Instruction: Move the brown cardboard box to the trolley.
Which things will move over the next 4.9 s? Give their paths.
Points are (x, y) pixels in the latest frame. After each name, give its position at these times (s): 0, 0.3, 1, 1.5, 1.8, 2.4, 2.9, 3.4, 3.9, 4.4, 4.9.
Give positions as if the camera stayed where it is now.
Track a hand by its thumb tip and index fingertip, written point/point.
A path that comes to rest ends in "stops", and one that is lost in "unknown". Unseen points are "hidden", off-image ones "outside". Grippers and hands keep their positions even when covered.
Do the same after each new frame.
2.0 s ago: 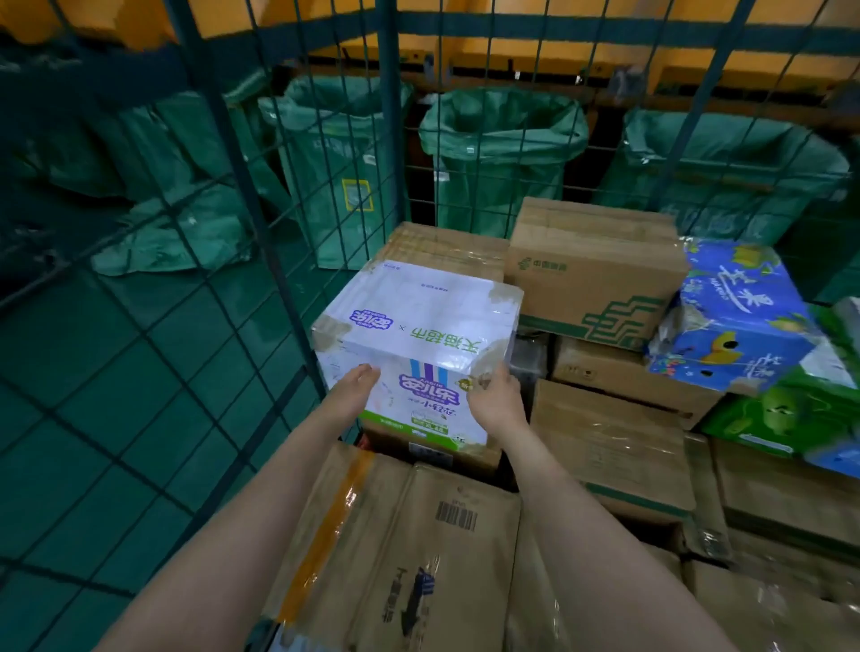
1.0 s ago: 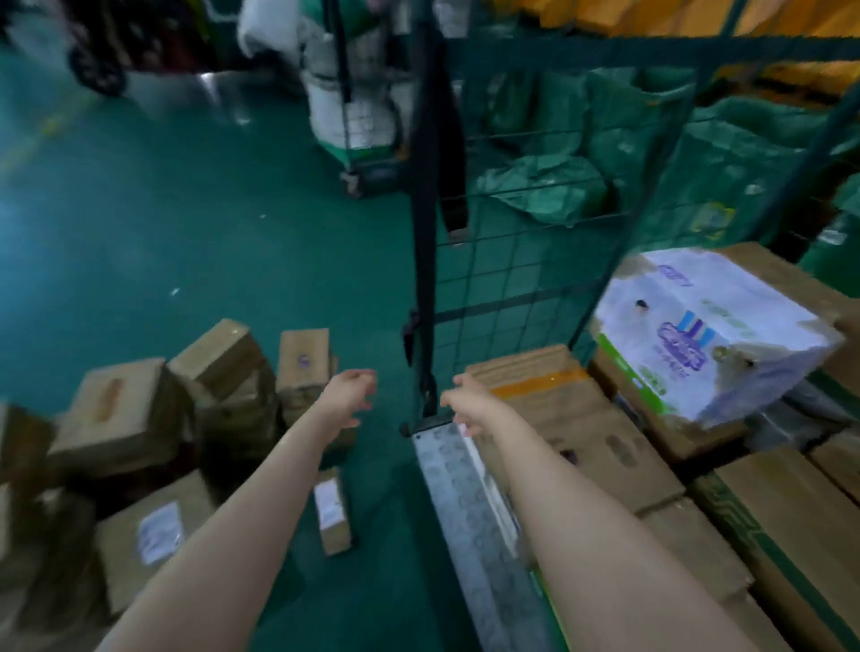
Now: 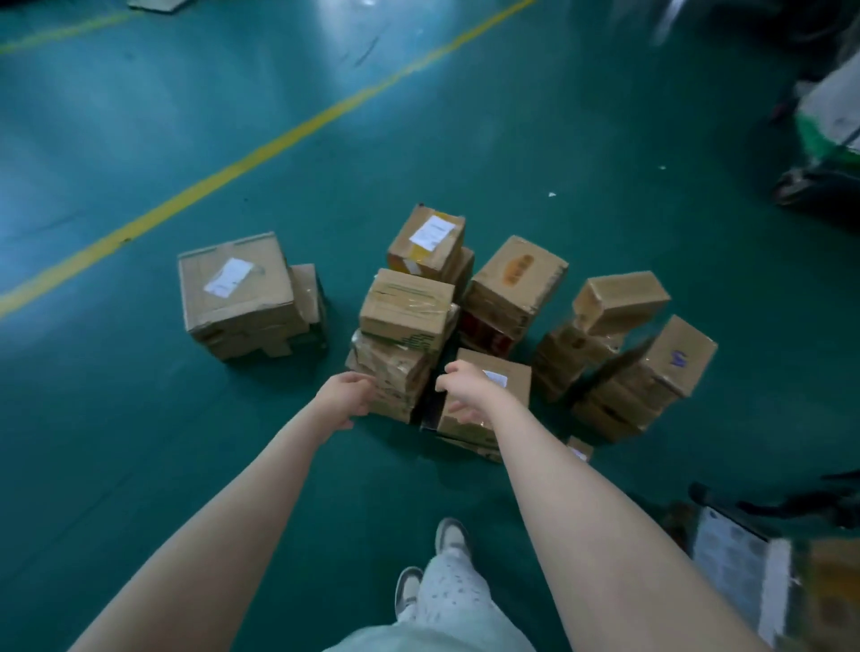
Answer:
brown P&G box with shipping label: (242, 293) (242, 293) (242, 293) (244, 288) (240, 268) (316, 173) (464, 264) (651, 595) outside outside outside
left hand: (367, 387)/(379, 382) (279, 347)/(289, 341) (195, 290)/(190, 291) (204, 311)/(190, 320) (185, 274)/(175, 278) (228, 151)/(222, 155) (375, 188)/(372, 187) (601, 470)/(591, 440) outside outside outside
right hand: (440, 382)/(446, 366) (342, 334)/(348, 324) (275, 283)/(284, 283) (277, 291)/(293, 293) (270, 259)/(281, 259) (333, 180)/(359, 186) (476, 290)/(501, 310) outside outside outside outside

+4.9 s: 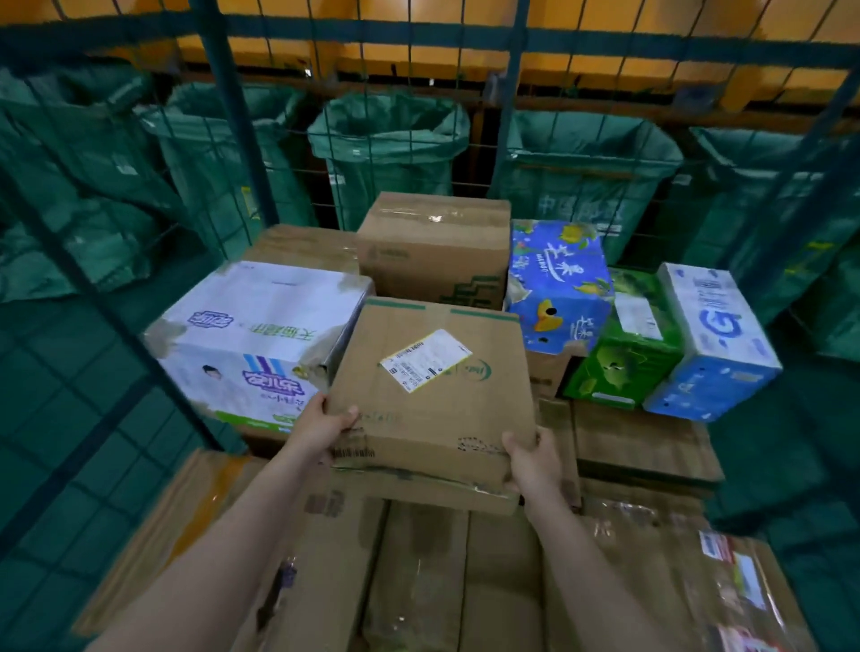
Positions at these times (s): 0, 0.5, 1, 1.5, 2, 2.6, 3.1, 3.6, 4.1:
brown P&G box with shipping label: (430, 394) (424, 383) (426, 390) (427, 394) (416, 438) stops
left hand: (356, 406)/(336, 396) (358, 428)/(329, 398) (361, 432)/(328, 393) (338, 455)/(300, 413) outside/(82, 621) unknown
right hand: (501, 433)/(524, 426) (478, 444)/(511, 426) (486, 441)/(514, 419) (453, 446)/(467, 412) (250, 583)/(258, 529) unknown

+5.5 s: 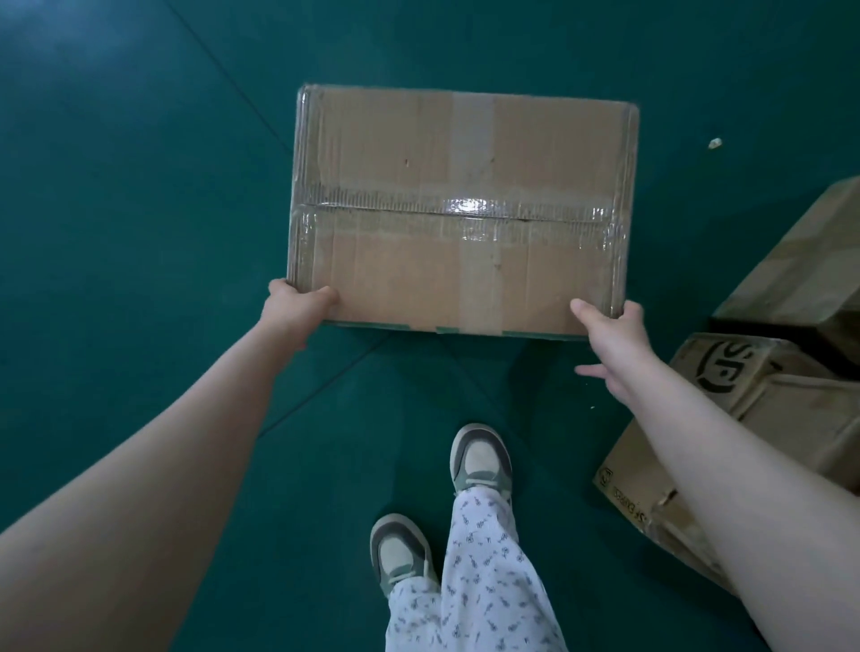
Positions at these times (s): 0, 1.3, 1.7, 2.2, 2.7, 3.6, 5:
brown and green fresh fruit box: (461, 212) hidden hidden hidden hidden hidden outside

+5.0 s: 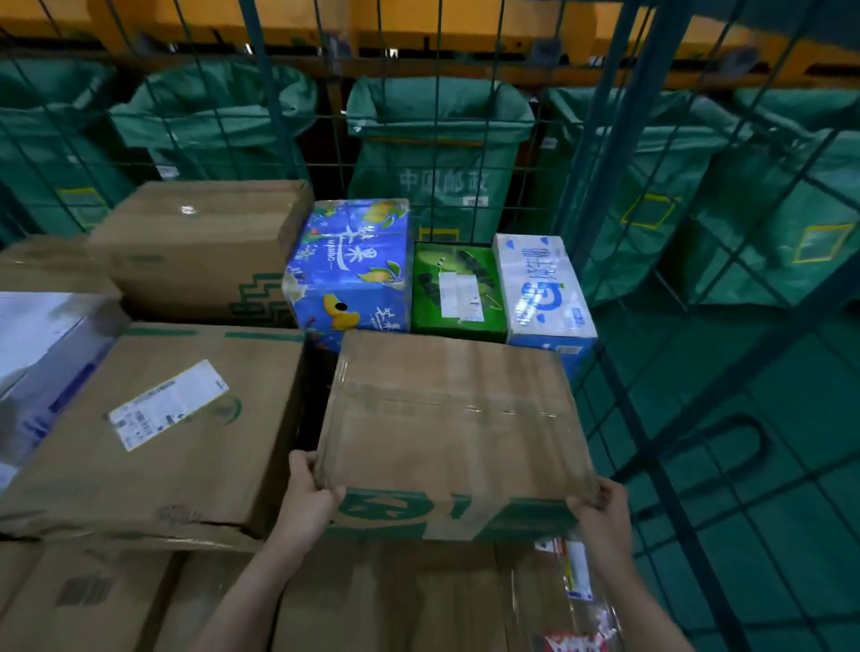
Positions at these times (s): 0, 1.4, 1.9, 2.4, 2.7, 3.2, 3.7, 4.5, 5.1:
brown and green fresh fruit box: (453, 433) (487, 442) (486, 444) (517, 437) stops
left hand: (340, 487)/(328, 462) (400, 483)/(377, 456) (383, 503)/(353, 475) (301, 551)/(264, 525) outside unknown
right hand: (572, 502)/(588, 484) (607, 497)/(623, 467) (597, 514)/(619, 465) (460, 535)/(477, 471) outside/(264, 567) outside outside outside outside

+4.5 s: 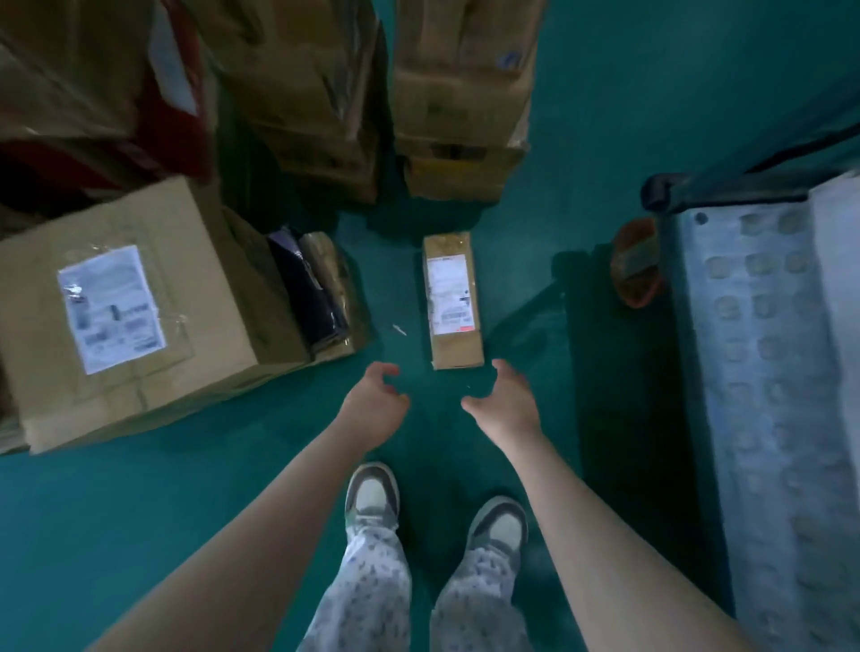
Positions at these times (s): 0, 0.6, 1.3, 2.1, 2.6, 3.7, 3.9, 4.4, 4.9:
small narrow brown box with label: (451, 300) (445, 292) (857, 345) hidden hidden hidden hidden hidden hidden
left hand: (400, 394)/(396, 370) (399, 372)/(398, 355) outside/(740, 303) unknown
right hand: (467, 395)/(497, 357) (429, 352)/(483, 311) (668, 519)/(783, 411) unknown

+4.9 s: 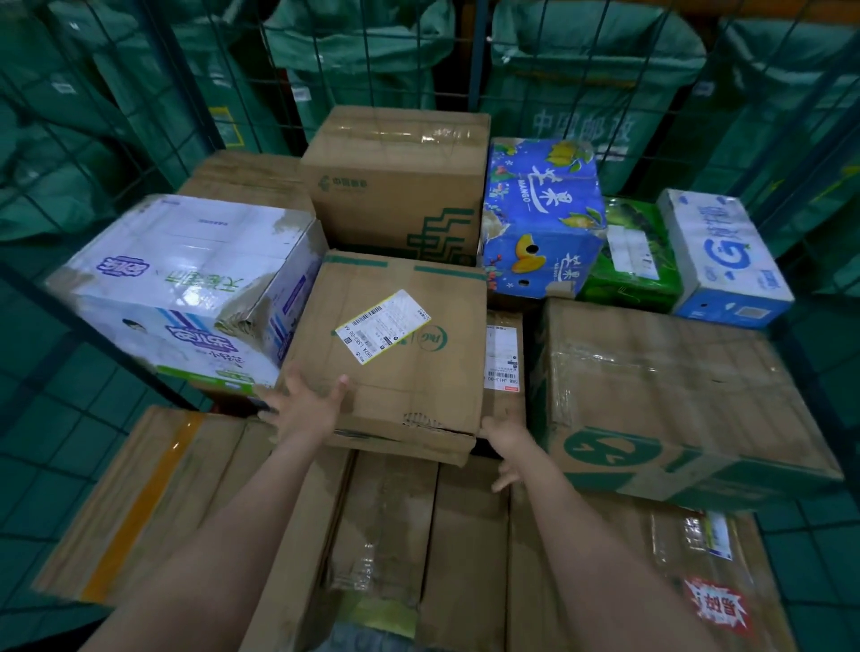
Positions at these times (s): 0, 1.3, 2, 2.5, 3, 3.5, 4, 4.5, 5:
left hand: (344, 375)/(286, 363) (326, 399)/(301, 371) (251, 569)/(227, 553) outside outside unknown
right hand: (481, 423)/(503, 412) (443, 401)/(442, 402) (403, 458)/(416, 464) outside outside unknown

